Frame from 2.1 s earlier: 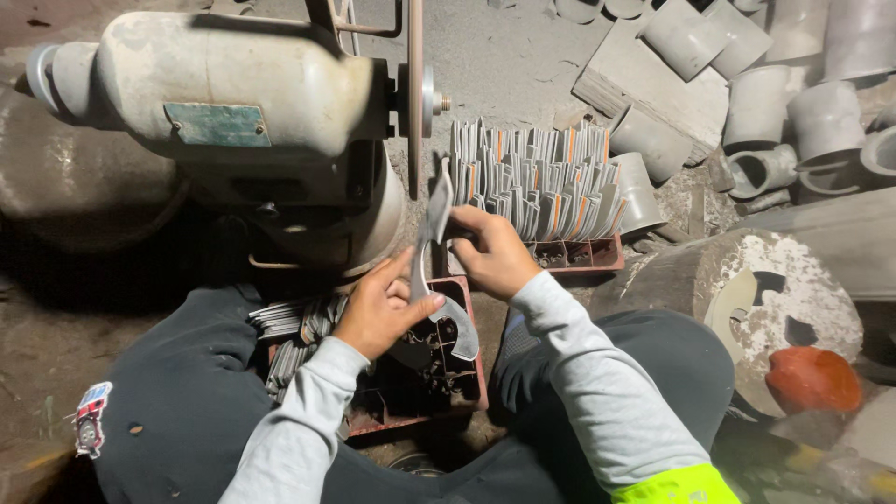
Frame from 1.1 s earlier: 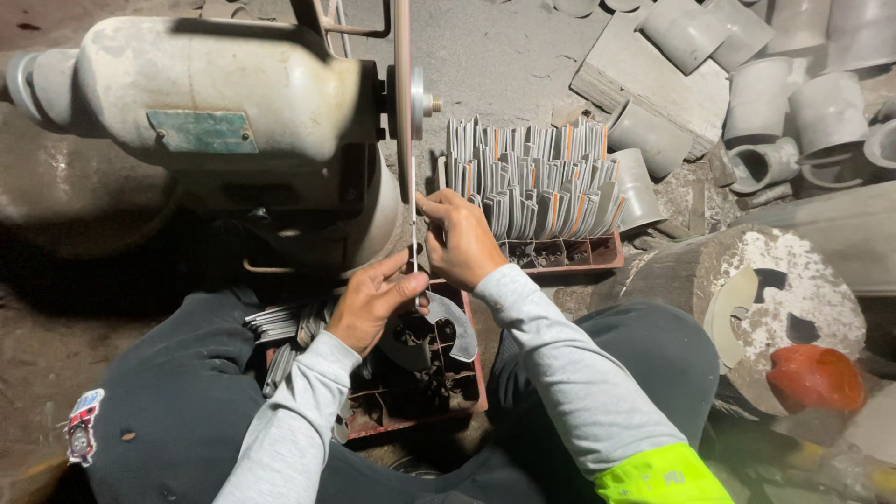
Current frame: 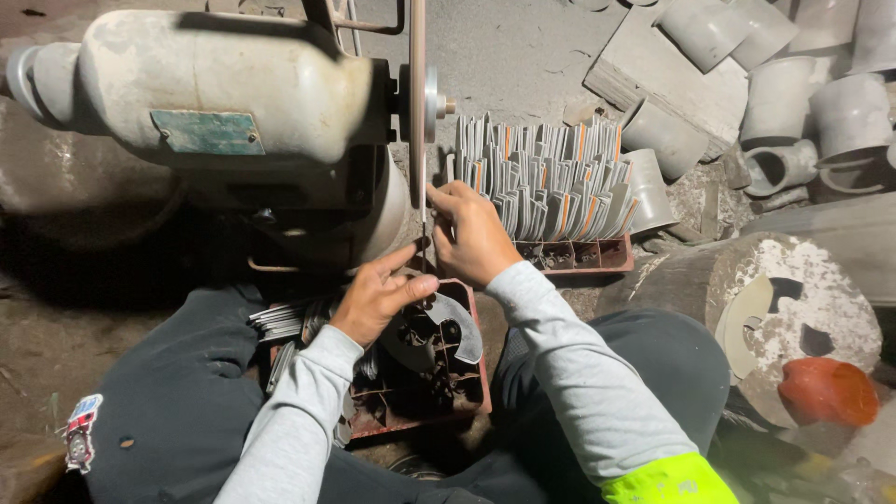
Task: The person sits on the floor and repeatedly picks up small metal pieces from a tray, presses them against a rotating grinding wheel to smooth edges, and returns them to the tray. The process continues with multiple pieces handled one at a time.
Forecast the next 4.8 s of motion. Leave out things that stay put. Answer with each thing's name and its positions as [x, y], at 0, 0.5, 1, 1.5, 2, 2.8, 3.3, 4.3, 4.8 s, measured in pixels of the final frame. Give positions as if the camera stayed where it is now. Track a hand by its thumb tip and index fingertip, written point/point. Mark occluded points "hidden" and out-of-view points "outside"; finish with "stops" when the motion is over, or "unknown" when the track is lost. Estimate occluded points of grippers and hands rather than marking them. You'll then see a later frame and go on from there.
gray curved plate: [423, 231] [420, 250] [399, 265] [430, 220] [418, 223] [446, 224] [425, 187] [419, 268] [419, 283]
left hand: [428, 286]/[413, 249] [433, 316]/[409, 259] [370, 331]/[350, 259] [436, 295]/[436, 262] [421, 257]/[433, 241] [450, 298]/[419, 239] [430, 238]/[429, 227] [375, 312]/[369, 262] [397, 290]/[388, 269]
right hand: [440, 227]/[425, 186] [450, 259]/[425, 224] [486, 287]/[454, 264] [452, 247]/[431, 210] [438, 222]/[422, 180] [449, 251]/[465, 242] [452, 200]/[432, 150] [469, 270]/[448, 238] [463, 285]/[457, 271]

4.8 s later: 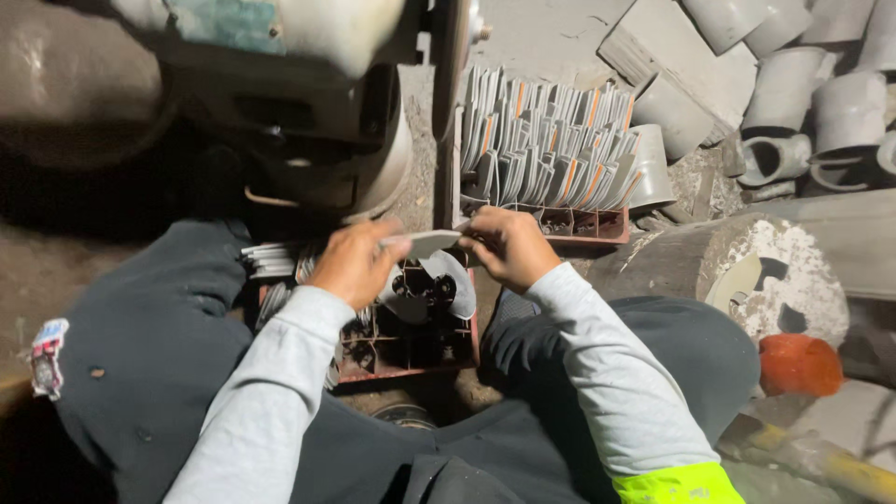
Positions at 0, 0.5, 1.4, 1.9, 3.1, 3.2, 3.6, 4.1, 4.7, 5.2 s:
gray curved plate: [424, 241] [471, 299] [434, 251] [424, 241] [489, 182] [499, 191] [491, 192] [504, 180] hidden hidden
gray curved plate: [456, 277] [456, 277] [427, 245] [428, 238] [488, 182] [497, 190] [489, 191] [502, 179] hidden hidden
gray curved plate: [403, 304] [403, 304] [403, 304] [403, 304] [403, 304] [403, 304] [403, 304] [403, 304] [385, 263] [511, 175]
left hand: [402, 244]/[393, 224] [403, 252]/[384, 215] [422, 233]/[387, 207] [403, 213]/[411, 204] [451, 221]/[430, 208] [449, 219]/[435, 205] [457, 217]/[453, 214] [443, 211]/[439, 206] [377, 182]/[371, 167] [467, 257]/[458, 205]
right hand: [467, 248]/[463, 233] [469, 273]/[478, 263] [454, 275]/[459, 243] [446, 264]/[436, 230] [495, 207]/[504, 192] [510, 178]/[525, 168] [501, 178]/[515, 165] [497, 197]/[516, 194] [414, 304]/[415, 286] [475, 236]/[494, 171]

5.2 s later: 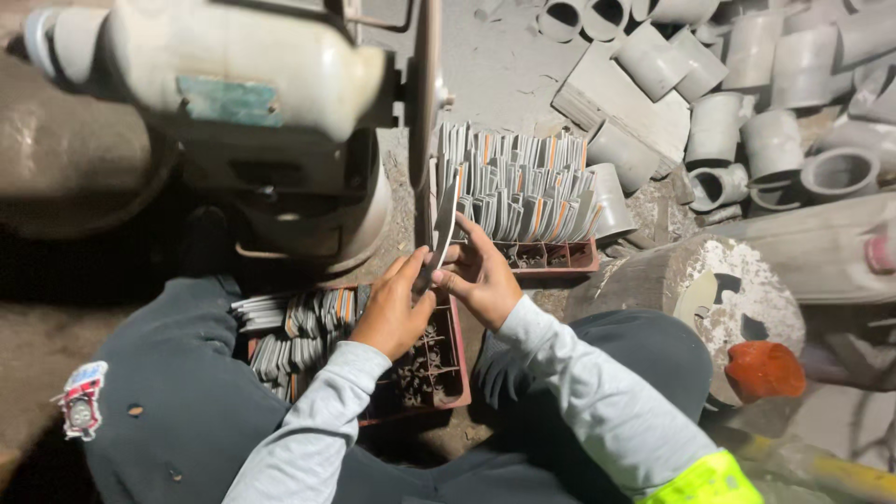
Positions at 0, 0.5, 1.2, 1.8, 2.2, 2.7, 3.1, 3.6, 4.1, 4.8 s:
gray curved plate: [444, 231] [463, 178] [468, 223] [453, 170] [460, 237] [456, 175] [444, 161] [468, 229] [451, 169] [458, 240]
left hand: [433, 296]/[421, 248] [423, 245]/[423, 222] [410, 297]/[407, 257] [414, 250]/[415, 223] [405, 313]/[406, 272] [420, 254]/[420, 225] [405, 236]/[402, 218] [401, 306]/[403, 258] [411, 234]/[411, 213] [405, 318]/[405, 274]
right hand: [439, 276]/[452, 215] [435, 199]/[420, 151] [456, 238]/[438, 210] [429, 196]/[417, 149] [442, 263]/[421, 234] [441, 204]/[421, 164] [427, 186]/[417, 140] [452, 262]/[424, 234] [421, 199]/[415, 146] [444, 290]/[415, 242]

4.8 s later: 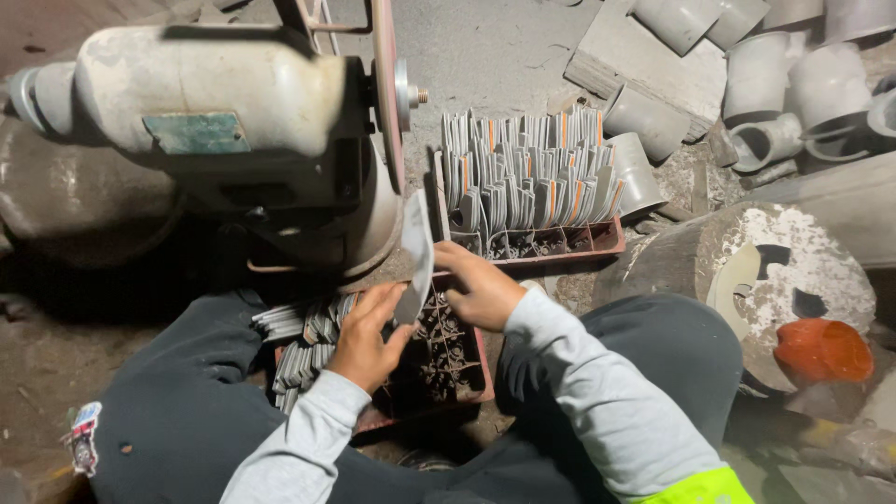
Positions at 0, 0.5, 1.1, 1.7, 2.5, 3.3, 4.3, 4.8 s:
gray curved plate: [419, 253] [414, 198] [408, 216] [435, 255] [408, 205] [409, 224] [406, 240] [415, 224]
left hand: [412, 324]/[408, 280] [420, 263]/[423, 233] [420, 286]/[422, 260] [438, 310]/[412, 231] [429, 253]/[420, 217] [424, 288]/[411, 233] [415, 299]/[383, 240] [431, 294]/[412, 245]
right hand: [448, 294]/[414, 247] [424, 225]/[413, 178] [422, 248]/[405, 186] [463, 238]/[457, 215] [427, 204]/[410, 158] [431, 225]/[414, 189] [450, 253]/[423, 225] [431, 229]/[415, 183]

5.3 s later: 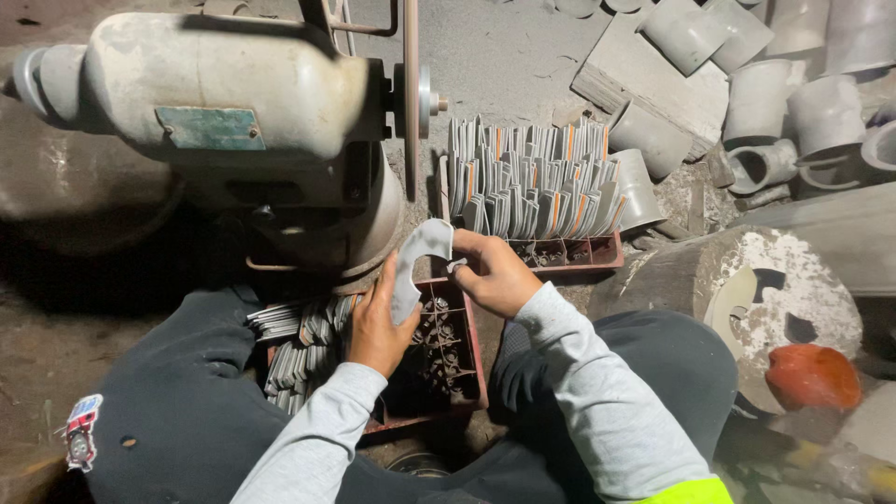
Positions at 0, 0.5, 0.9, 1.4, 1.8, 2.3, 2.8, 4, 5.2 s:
gray curved plate: [413, 252] [421, 237] [420, 233] [414, 248] [422, 247] [423, 237] [425, 256] [425, 197] [439, 252]
left hand: [417, 310]/[388, 251] [433, 294]/[415, 240] [436, 288]/[432, 236] [410, 304]/[389, 240] [432, 300]/[410, 248] [440, 285]/[417, 236] [393, 310]/[401, 243] [430, 249]/[437, 226] [416, 321]/[411, 271]
right hand: [453, 272]/[430, 246] [442, 246]/[427, 214] [437, 234]/[424, 191] [468, 266]/[443, 241] [449, 252]/[430, 221] [437, 224]/[426, 190] [487, 246]/[456, 246] [450, 204]/[433, 161] [446, 254]/[441, 239]

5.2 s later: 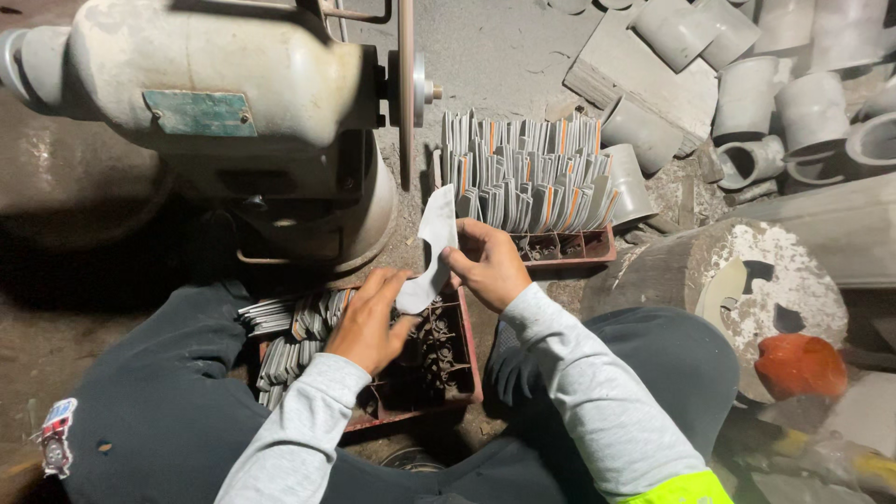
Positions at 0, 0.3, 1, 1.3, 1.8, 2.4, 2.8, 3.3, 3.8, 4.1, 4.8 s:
gray curved plate: [435, 248] [428, 200] [420, 256] [427, 269] [428, 299] [462, 326] stops
orange-edged curved plate: hidden hidden hidden hidden [385, 351] [385, 321] [456, 281] [426, 191] [447, 258] [431, 219] [422, 223]
left hand: [413, 318]/[407, 268] [429, 272]/[435, 242] [415, 316]/[408, 279] [425, 332]/[408, 290] [383, 295]/[362, 257] [385, 292]/[371, 261] [437, 333]/[454, 323] [427, 256]/[432, 246] [423, 309]/[401, 265] [433, 280]/[430, 256] [432, 293]/[435, 273]
right hand: [442, 250]/[437, 235] [442, 207]/[432, 181] [451, 277]/[428, 234] [439, 268]/[436, 245] [447, 314]/[440, 293] [457, 307]/[439, 273] [476, 237]/[466, 227] [435, 194]/[423, 162] [466, 240]/[448, 225] [450, 222]/[433, 182] [445, 239]/[425, 194]

